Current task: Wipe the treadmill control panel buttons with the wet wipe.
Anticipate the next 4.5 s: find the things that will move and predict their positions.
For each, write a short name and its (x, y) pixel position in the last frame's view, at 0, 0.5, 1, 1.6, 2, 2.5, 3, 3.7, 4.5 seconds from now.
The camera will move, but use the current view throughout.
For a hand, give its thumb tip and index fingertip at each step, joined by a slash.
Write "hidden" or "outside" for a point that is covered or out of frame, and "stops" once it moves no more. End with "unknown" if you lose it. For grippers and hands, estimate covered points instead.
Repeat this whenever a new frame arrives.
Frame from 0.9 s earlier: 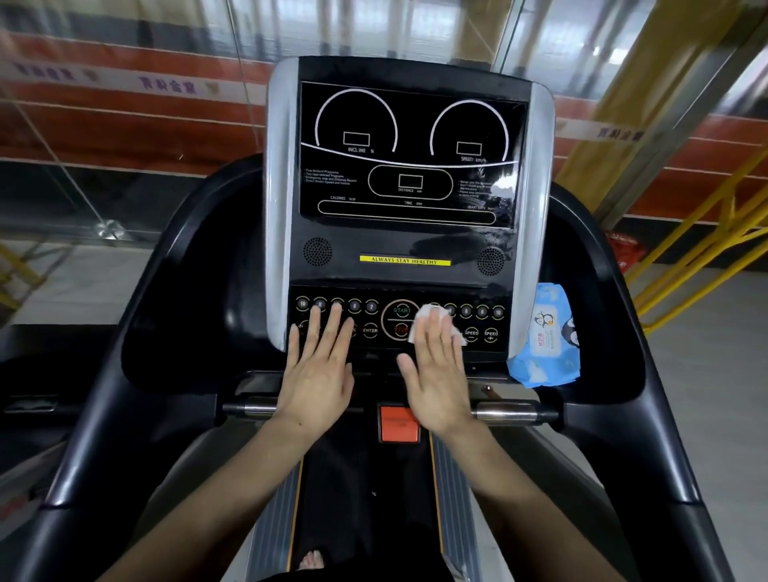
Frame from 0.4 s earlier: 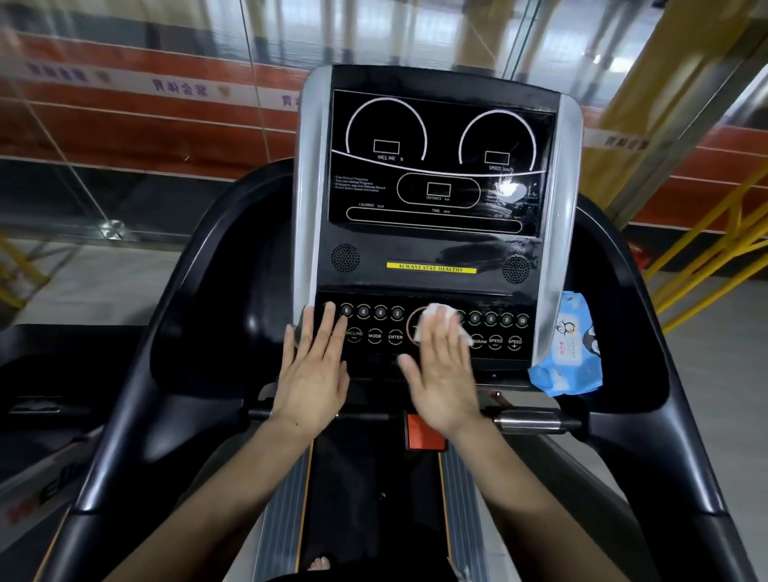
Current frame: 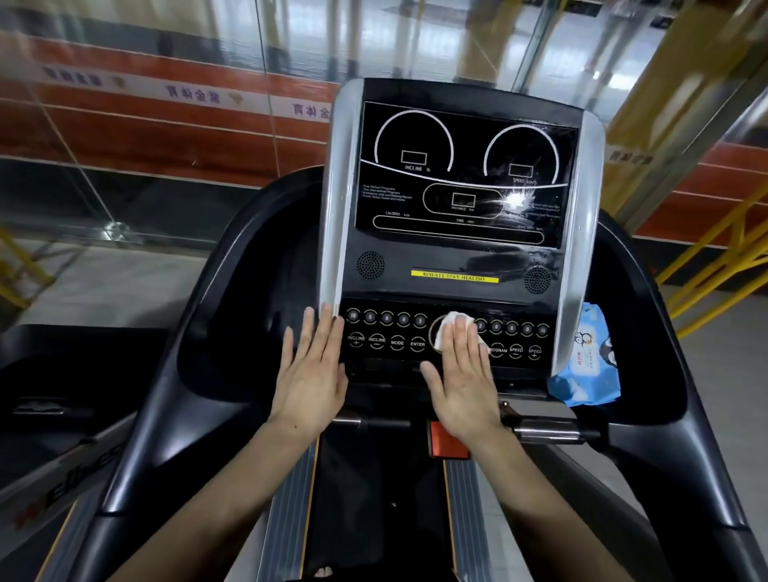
white wet wipe: (458, 331) (407, 323) (407, 349) (399, 367) (379, 367) (374, 362) (440, 364) (398, 335) (509, 349)
left hand: (337, 364)/(332, 316) (319, 368)/(319, 317) (308, 370)/(314, 319) (300, 379)/(309, 324) (302, 377)/(311, 323) (314, 380)/(325, 326) (338, 382)/(349, 330) (344, 375)/(351, 325) (407, 361)/(417, 312)
right hand: (429, 362)/(454, 324) (392, 357)/(403, 315) (393, 388)/(406, 343) (380, 408)/(386, 362) (374, 408)/(371, 364) (364, 401)/(365, 355) (427, 394)/(427, 353) (384, 371)/(387, 326) (510, 364)/(507, 353)

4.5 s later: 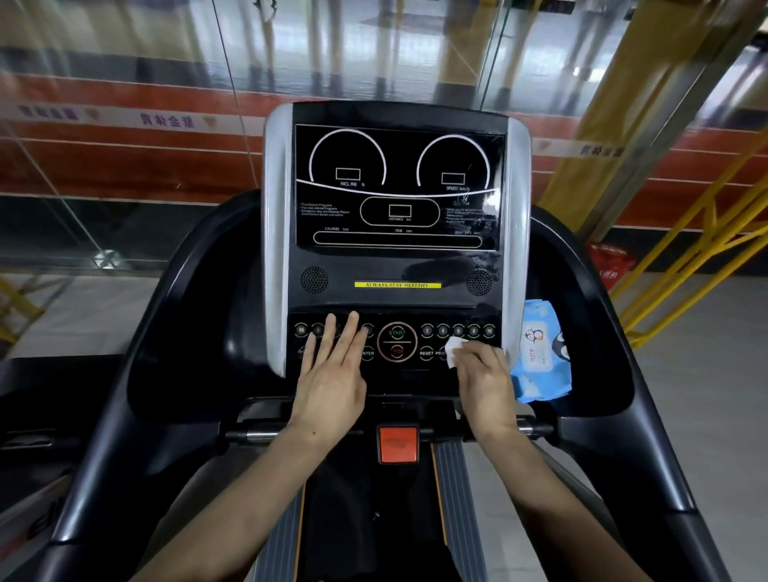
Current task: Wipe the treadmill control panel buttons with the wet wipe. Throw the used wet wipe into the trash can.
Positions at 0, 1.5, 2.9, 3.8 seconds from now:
white wet wipe: (457, 352) outside hidden outside

